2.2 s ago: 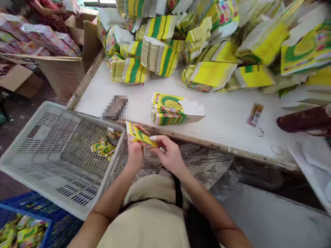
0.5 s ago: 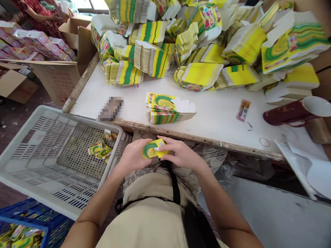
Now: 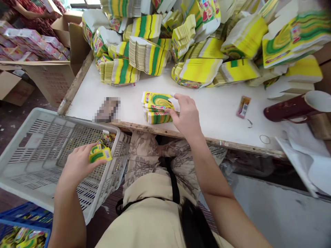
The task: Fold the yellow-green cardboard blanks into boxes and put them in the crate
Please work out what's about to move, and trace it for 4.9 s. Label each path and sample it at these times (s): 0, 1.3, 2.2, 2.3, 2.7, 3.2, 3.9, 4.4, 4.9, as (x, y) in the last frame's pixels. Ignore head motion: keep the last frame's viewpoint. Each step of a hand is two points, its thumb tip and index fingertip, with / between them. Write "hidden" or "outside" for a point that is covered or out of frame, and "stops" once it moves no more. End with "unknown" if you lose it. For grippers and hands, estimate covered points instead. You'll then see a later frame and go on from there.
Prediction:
yellow-green cardboard box: (160, 101) (143, 149) (151, 151) (150, 147) (146, 150) (100, 151) hidden hidden hidden
yellow-green cardboard box: hidden (161, 101) (161, 101) (161, 101) (161, 101) (159, 101) (132, 138) (146, 147) (157, 150)
right hand: (168, 110)/(168, 101) (157, 148)/(153, 153) (153, 151)/(143, 141) (154, 150)/(145, 140) (157, 156)/(149, 152) (164, 114)/(166, 100) (141, 156)/(143, 141) (164, 148)/(158, 147) (158, 145)/(160, 129)

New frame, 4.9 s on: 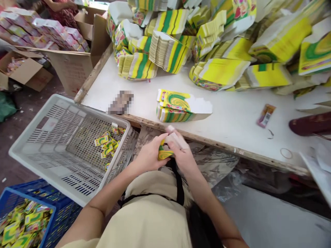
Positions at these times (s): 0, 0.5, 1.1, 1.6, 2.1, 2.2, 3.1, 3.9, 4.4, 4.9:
yellow-green cardboard box: (168, 147) (168, 147) (161, 143) (162, 142) (113, 144) (99, 146) hidden hidden hidden hidden
yellow-green cardboard box: (177, 101) (177, 101) (177, 101) (177, 101) (177, 101) (177, 101) (179, 105) (145, 129) (153, 137) (153, 134)
left hand: (168, 159)/(168, 137) (163, 154)/(167, 140) (157, 151)/(156, 138) (159, 150)/(160, 136) (118, 152)/(112, 137) (109, 147)/(100, 135) (144, 153)/(144, 141) (131, 125)/(149, 124) (142, 133)/(139, 129) (151, 136)/(154, 132)
right hand: (170, 142)/(173, 126) (168, 141)/(158, 133) (165, 149)/(159, 139) (163, 150)/(162, 136) (166, 129)/(177, 101) (170, 121)/(179, 85) (189, 115)/(188, 105) (152, 148)/(155, 136) (167, 141)/(163, 141) (160, 141)/(166, 142)

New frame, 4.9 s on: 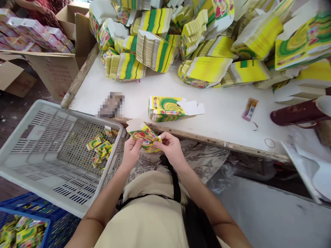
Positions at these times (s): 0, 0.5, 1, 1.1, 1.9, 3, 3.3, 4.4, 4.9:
yellow-green cardboard box: (145, 136) (152, 145) (157, 147) (155, 146) (150, 143) hidden hidden hidden hidden
yellow-green cardboard box: (169, 106) (169, 106) (169, 106) (169, 106) (169, 106) (168, 105) (171, 105) (142, 132) (150, 148)
left hand: (143, 138)/(147, 133) (152, 159)/(149, 135) (152, 156)/(155, 143) (151, 155)/(153, 141) (148, 149)/(148, 137) (142, 148)/(141, 138) (156, 151)/(155, 138) (131, 140)/(143, 125) (137, 157)/(144, 126)
right hand: (152, 143)/(159, 143) (160, 150)/(159, 143) (155, 145)/(148, 136) (155, 148)/(149, 135) (155, 150)/(153, 145) (175, 112)/(177, 108) (177, 114)/(181, 109) (152, 144)/(152, 138) (164, 144)/(158, 147)

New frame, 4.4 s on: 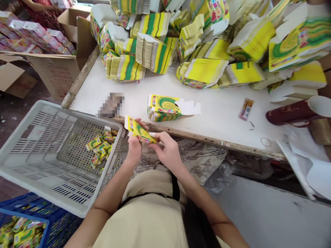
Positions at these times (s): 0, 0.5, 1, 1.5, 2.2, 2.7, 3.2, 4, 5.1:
yellow-green cardboard box: (140, 131) (149, 147) (157, 146) (153, 140) (150, 141) (151, 140) (153, 142) (97, 147) hidden
yellow-green cardboard box: (167, 105) (167, 105) (167, 105) (167, 105) (167, 105) (167, 105) (167, 105) (167, 103) (142, 131)
left hand: (130, 138)/(142, 123) (135, 154)/(143, 125) (155, 154)/(156, 139) (148, 150)/(148, 135) (148, 150)/(150, 135) (147, 148)/(150, 134) (152, 150)/(153, 136) (101, 153)/(92, 139) unknown
right hand: (151, 143)/(151, 137) (162, 142)/(156, 146) (154, 141)/(149, 133) (159, 144)/(153, 134) (159, 147)/(153, 142) (156, 148)/(149, 137) (158, 148)/(153, 146) (177, 110)/(178, 101) (150, 143)/(151, 134)

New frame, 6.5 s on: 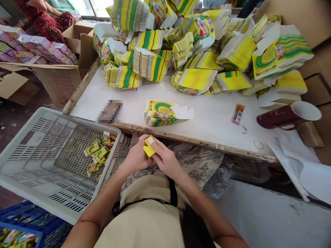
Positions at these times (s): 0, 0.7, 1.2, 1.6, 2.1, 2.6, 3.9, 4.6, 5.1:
yellow-green cardboard box: (149, 147) (150, 147) (150, 146) (97, 151) hidden hidden hidden hidden hidden
yellow-green cardboard box: (162, 110) (162, 110) (162, 110) (161, 110) (159, 115) (138, 135) (152, 143) (153, 145) (148, 146)
left hand: (151, 157)/(150, 139) (150, 154)/(149, 141) (150, 153)/(148, 140) (103, 152)/(96, 143) (153, 147)/(151, 130) unknown
right hand: (152, 154)/(148, 139) (156, 153)/(152, 149) (152, 151)/(154, 133) (169, 115)/(169, 106) (162, 128)/(166, 112) (148, 145)/(147, 142) (153, 148)/(150, 141) (151, 146)/(148, 134) (152, 151)/(147, 142)

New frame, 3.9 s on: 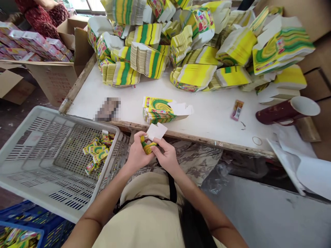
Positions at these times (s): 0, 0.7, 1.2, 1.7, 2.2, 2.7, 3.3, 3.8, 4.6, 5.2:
yellow-green cardboard box: (151, 141) (152, 143) (147, 144) (152, 142) (94, 148) hidden hidden hidden hidden hidden
yellow-green cardboard box: (161, 105) (161, 105) (161, 105) (161, 105) (160, 106) (159, 114) (139, 136) (144, 145) (150, 145) (148, 144)
left hand: (153, 149)/(145, 135) (152, 151)/(150, 137) (146, 150)/(145, 138) (150, 149)/(150, 136) (102, 151)/(93, 141) (149, 147)/(147, 131) (144, 145)/(143, 129) (138, 152)/(138, 123) (152, 155)/(151, 138) (144, 152)/(146, 139)
right hand: (152, 146)/(149, 139) (149, 144)/(147, 132) (151, 149)/(145, 140) (150, 149)/(152, 132) (167, 114)/(169, 108) (166, 117)/(170, 119) (148, 147)/(151, 140) (158, 143)/(153, 145) (151, 150)/(147, 136) (156, 149)/(150, 145)

